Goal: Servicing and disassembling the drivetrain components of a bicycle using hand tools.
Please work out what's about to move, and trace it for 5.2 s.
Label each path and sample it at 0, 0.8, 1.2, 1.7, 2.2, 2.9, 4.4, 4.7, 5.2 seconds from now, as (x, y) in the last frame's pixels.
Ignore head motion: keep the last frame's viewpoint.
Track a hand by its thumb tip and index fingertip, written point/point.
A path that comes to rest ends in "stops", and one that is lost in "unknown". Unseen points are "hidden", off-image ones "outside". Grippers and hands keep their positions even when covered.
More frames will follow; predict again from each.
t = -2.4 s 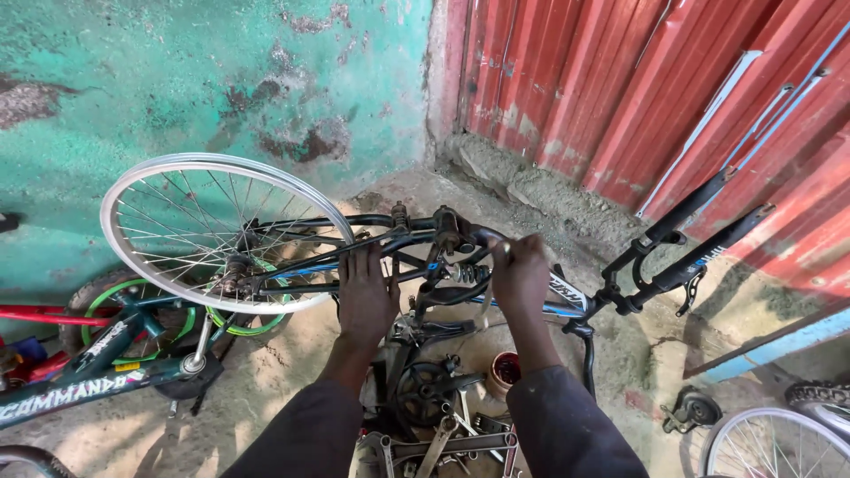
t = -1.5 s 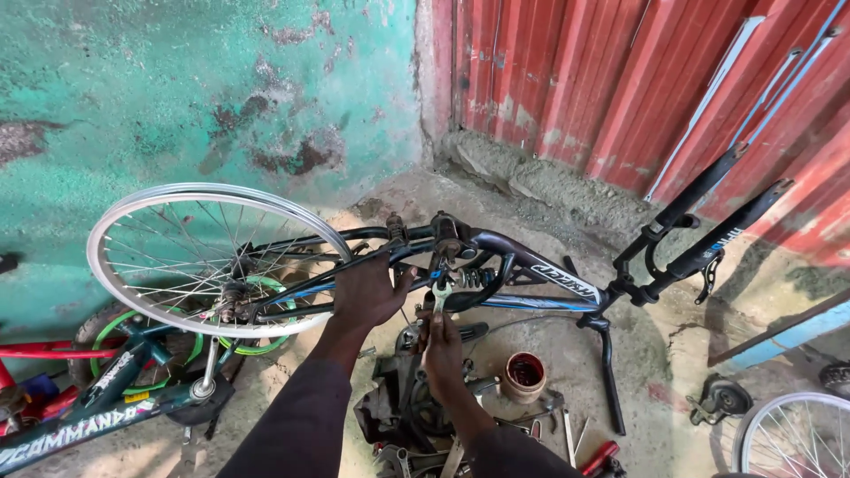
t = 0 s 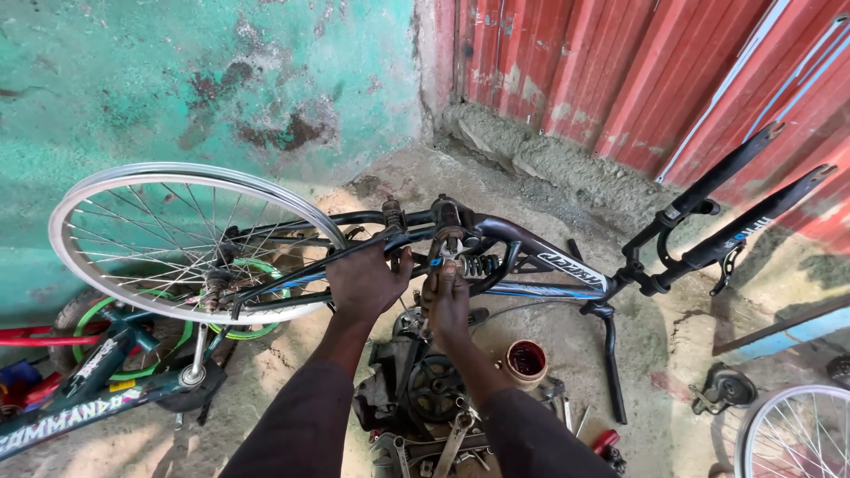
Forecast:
silver open-end wrench: (445, 270) (462, 275) (464, 320) (510, 396) hidden hidden hidden hidden hidden
large adjustable wrench: hidden hidden hidden hidden hidden hidden (424, 314) (417, 311) (403, 319)
left hand: (410, 254)/(384, 264) (401, 253)/(379, 266) (423, 311)/(408, 274) (393, 434)/(386, 438) (400, 453)/(391, 457) (384, 445)/(374, 452) (454, 259)/(441, 251) (448, 226)/(432, 180) (453, 269)/(442, 197)
right hand: (455, 262)/(434, 290) (471, 266)/(464, 301) (468, 314)/(458, 332) (490, 410)/(502, 423) (470, 405)/(471, 417) (449, 420)/(461, 428) (426, 322)/(410, 343) (418, 321)/(398, 345) (420, 297)/(394, 321)

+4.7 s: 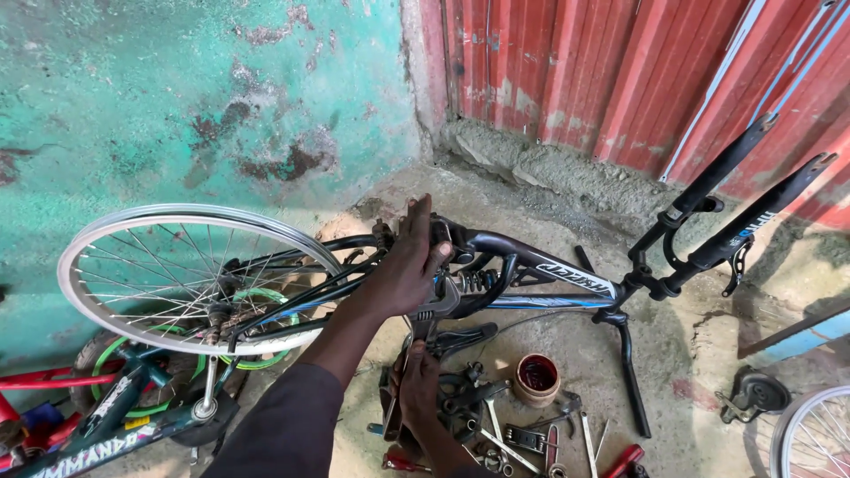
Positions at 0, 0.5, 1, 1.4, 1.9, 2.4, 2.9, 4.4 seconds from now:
large adjustable wrench: (420, 332) (405, 340) (413, 337) (410, 326) (421, 336) (401, 355) (413, 306) (416, 306)
left hand: (443, 245)/(425, 199) (453, 287)/(439, 215) (472, 274)/(438, 212) (482, 234)/(435, 225) (483, 251)/(442, 211) (473, 272)/(446, 219) (404, 334)/(395, 325) (406, 315)/(403, 338)
right hand: (420, 342)/(402, 367) (421, 318)/(396, 343) (425, 316)/(406, 343) (416, 322)/(394, 349) (426, 318)/(411, 352) (433, 302)/(403, 301) (439, 289)/(400, 301) (424, 290)/(422, 280)

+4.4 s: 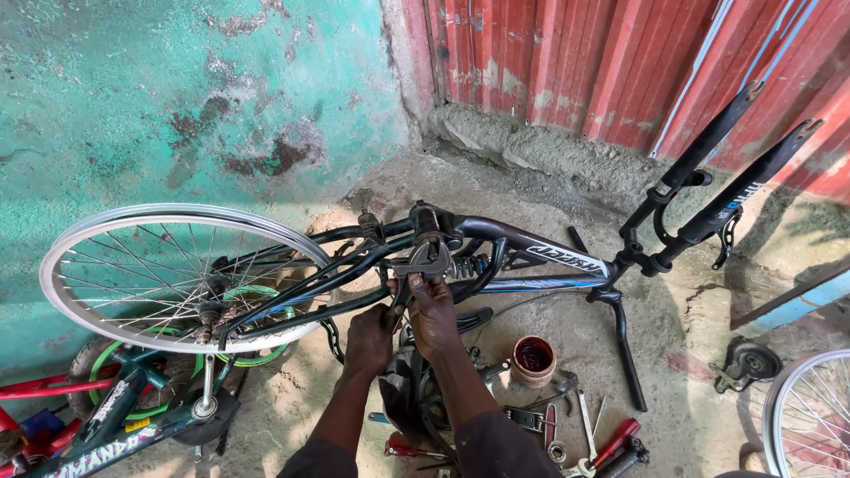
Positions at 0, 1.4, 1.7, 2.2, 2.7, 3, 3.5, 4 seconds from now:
right hand: (414, 278)/(411, 268) (425, 280)/(432, 277) (421, 272)/(410, 274) (420, 279)/(415, 268) (418, 277)/(413, 267) (418, 276)/(402, 271) (418, 277)/(414, 265) (421, 292)/(392, 289)

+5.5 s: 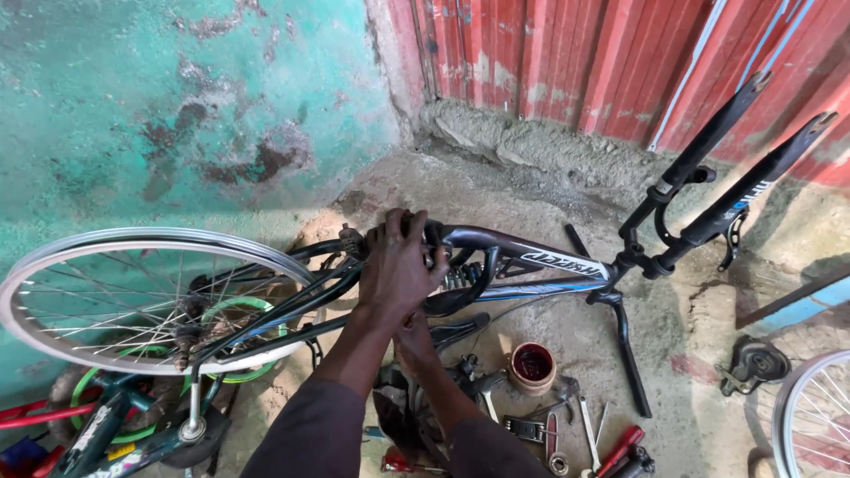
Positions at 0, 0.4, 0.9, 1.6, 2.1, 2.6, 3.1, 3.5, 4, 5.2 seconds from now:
large adjustable wrench: hidden (434, 325) (401, 315) (401, 296) (404, 296) (455, 310) (423, 335) (435, 358) (454, 398) (466, 393)
left hand: (440, 251)/(424, 212) (457, 239)/(422, 202) (408, 198)/(409, 220) (390, 304)/(369, 267) (409, 283)/(358, 288) (394, 289)/(340, 292) (394, 262)/(361, 263) (390, 383)/(387, 364) (394, 455)/(397, 453) (419, 448)/(425, 452)
right hand: (386, 314)/(395, 298) (418, 338)/(415, 346) (408, 309)/(391, 342) (408, 298)/(378, 332) (411, 296)/(384, 323) (456, 310)/(465, 336) (440, 326)/(421, 360) (446, 352)/(438, 376) (456, 393)/(465, 386) (410, 423)/(414, 417)

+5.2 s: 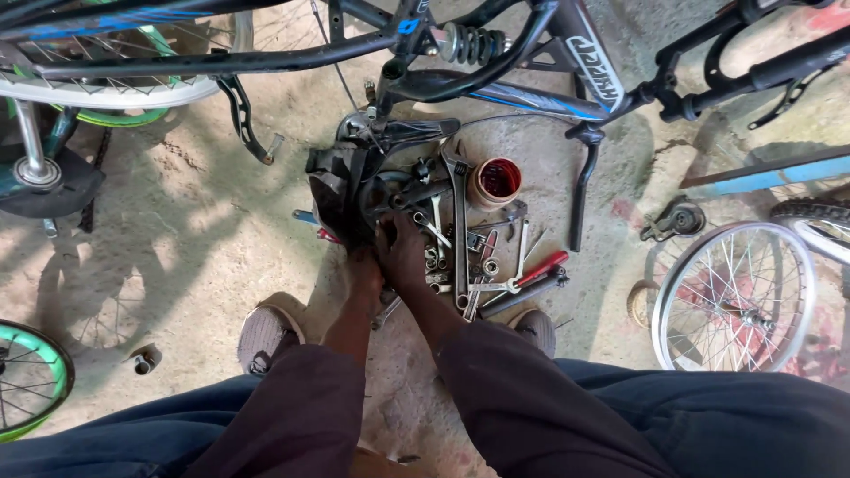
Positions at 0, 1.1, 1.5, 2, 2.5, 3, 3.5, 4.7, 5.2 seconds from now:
whitish metal hammer-like tool: hidden hidden hidden hidden (524, 62) (615, 107) (597, 103) (571, 100) (567, 95)
thin metal punch: hidden hidden hidden hidden (500, 71) (532, 57) (563, 44) (553, 48) (556, 44)
left hand: (369, 252)/(374, 256) (341, 238)/(353, 246) (356, 244)/(361, 260) (440, 245)/(445, 237) (529, 103)/(508, 86) (566, 39)/(576, 46) (568, 39)/(557, 45) (549, 41)/(567, 27) (553, 43)/(562, 30)
right hand: (377, 230)/(381, 224) (385, 269)/(390, 273) (468, 234)/(481, 236) (469, 245)/(480, 225) (524, 130)/(474, 135) (588, 116)/(522, 128) (572, 119)/(509, 134) (531, 111)/(496, 131) (524, 110)/(491, 129)

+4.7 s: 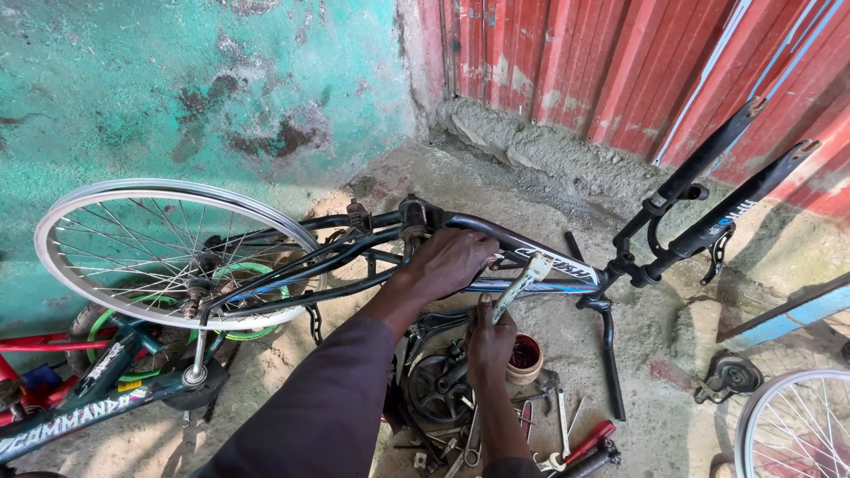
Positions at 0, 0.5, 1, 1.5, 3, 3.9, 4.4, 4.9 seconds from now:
whitish metal hammer-like tool: (518, 285) (515, 282) (498, 278) (548, 284) (498, 276) (494, 278) (501, 264) (499, 265)
left hand: (491, 255)/(501, 245) (491, 256)/(498, 248) (488, 254)/(492, 248) (483, 253)/(486, 252) (477, 251)/(489, 245) (472, 256)/(473, 254) (477, 256)/(478, 255) (477, 250)/(491, 237)
right hand: (492, 296)/(473, 312) (488, 295)/(469, 311) (478, 293)/(467, 313) (508, 292)/(490, 302) (480, 298)/(468, 309) (475, 294)/(468, 308) (471, 286)/(461, 303) (475, 286)/(465, 306)

